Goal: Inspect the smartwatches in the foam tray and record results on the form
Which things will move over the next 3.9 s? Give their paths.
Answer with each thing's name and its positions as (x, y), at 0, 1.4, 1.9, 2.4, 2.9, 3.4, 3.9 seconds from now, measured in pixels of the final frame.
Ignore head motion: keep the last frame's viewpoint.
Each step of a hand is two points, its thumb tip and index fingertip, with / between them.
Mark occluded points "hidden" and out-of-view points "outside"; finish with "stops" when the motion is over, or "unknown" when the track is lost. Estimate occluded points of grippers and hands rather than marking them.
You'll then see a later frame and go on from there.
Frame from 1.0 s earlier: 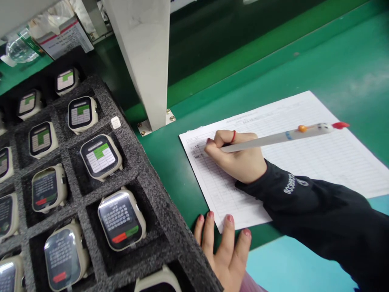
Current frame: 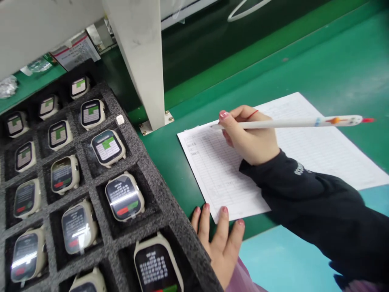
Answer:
white pen with red tip decoration: (291, 123) (340, 114) (325, 118) (317, 119) (325, 112) (290, 122) (270, 174)
white paper record form: (272, 156) (272, 156) (272, 156) (272, 156) (272, 156) (272, 156) (261, 155)
right hand: (210, 118)/(222, 128) (257, 119)/(277, 132) (248, 122)/(270, 135) (248, 125)/(271, 135) (258, 116)/(275, 130) (264, 97)/(267, 108) (243, 155)/(259, 160)

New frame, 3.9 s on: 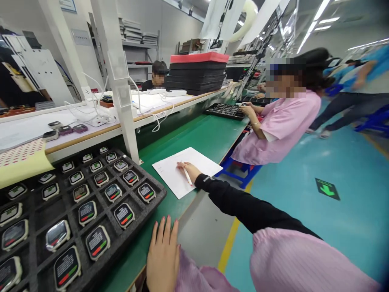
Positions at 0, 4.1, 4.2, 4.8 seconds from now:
white pen with red tip decoration: (187, 174) outside (1, 166) (4, 150)
white paper record form: (185, 170) outside outside outside
right hand: (176, 169)/(181, 169) outside outside outside

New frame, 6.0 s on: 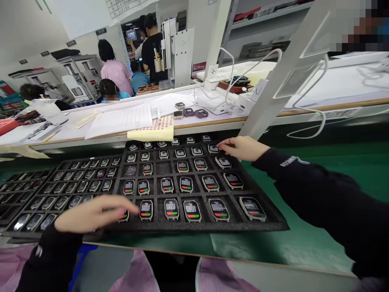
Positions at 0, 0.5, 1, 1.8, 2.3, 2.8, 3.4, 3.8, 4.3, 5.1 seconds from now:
strapless silver smartwatch: (213, 149) (213, 148) (215, 144) (186, 183) (189, 222) (117, 211) outside outside (71, 159) (71, 185)
strapless silver smartwatch: (131, 157) (131, 157) (133, 155) (161, 185) (154, 217) (122, 189) outside outside (48, 165) (44, 182)
left hand: (126, 209)/(139, 209) (129, 153)/(131, 155) (140, 162)/(137, 153) (167, 197)/(159, 175) (164, 229)/(151, 208) (122, 190)/(123, 179) outside outside (22, 158)/(50, 144) (11, 178)/(50, 161)
right hand: (221, 145)/(218, 148) (215, 141)/(214, 144) (212, 136)/(214, 141) (184, 187)/(174, 174) (184, 228)/(176, 203) unknown

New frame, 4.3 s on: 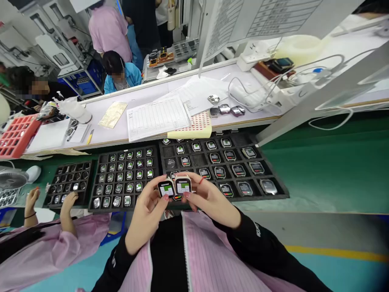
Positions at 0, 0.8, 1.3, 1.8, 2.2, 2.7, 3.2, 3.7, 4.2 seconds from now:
strapless silver smartwatch: (183, 186) (194, 200) (208, 201) (197, 159) stops
strapless silver smartwatch: (166, 189) (171, 201) (168, 200) (172, 161) (174, 160) hidden hidden hidden hidden
left hand: (167, 193)/(164, 177) (170, 206)/(172, 189) (173, 208)/(170, 190) (175, 166)/(171, 156) (179, 163)/(174, 154) (183, 156)/(177, 149) (185, 156)/(180, 149) (183, 156)/(174, 148) (184, 156)/(177, 147)
right hand: (179, 194)/(173, 177) (184, 209)/(185, 192) (201, 212)/(203, 187) (198, 164)/(198, 152) (205, 155)/(200, 145) (204, 152)/(200, 143) (219, 154)/(215, 143) (217, 151)/(213, 142) (221, 150)/(218, 141)

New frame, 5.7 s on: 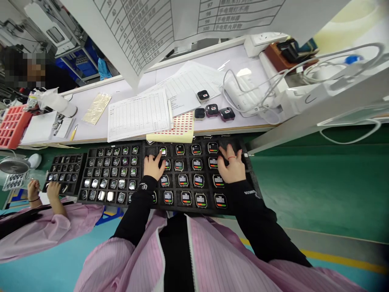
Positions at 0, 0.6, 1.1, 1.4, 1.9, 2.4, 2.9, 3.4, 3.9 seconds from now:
black foam tray of smartwatches: (191, 169) (190, 171) (191, 171) (191, 173) (189, 177) stops
left hand: (164, 161)/(161, 152) (145, 157)/(138, 150) (143, 177)/(146, 177) (142, 179)/(142, 174) (144, 186)/(142, 177) (178, 180)/(179, 169) (179, 179)/(175, 167) (160, 170)/(156, 162) (142, 181)/(141, 174)
right hand: (219, 157)/(224, 143) (246, 168)/(250, 160) (248, 176)/(248, 170) (254, 179)/(254, 169) (252, 186)/(254, 176) (235, 177)/(244, 169) (240, 183)/(234, 171) (250, 180)/(240, 168) (233, 149)/(225, 141)

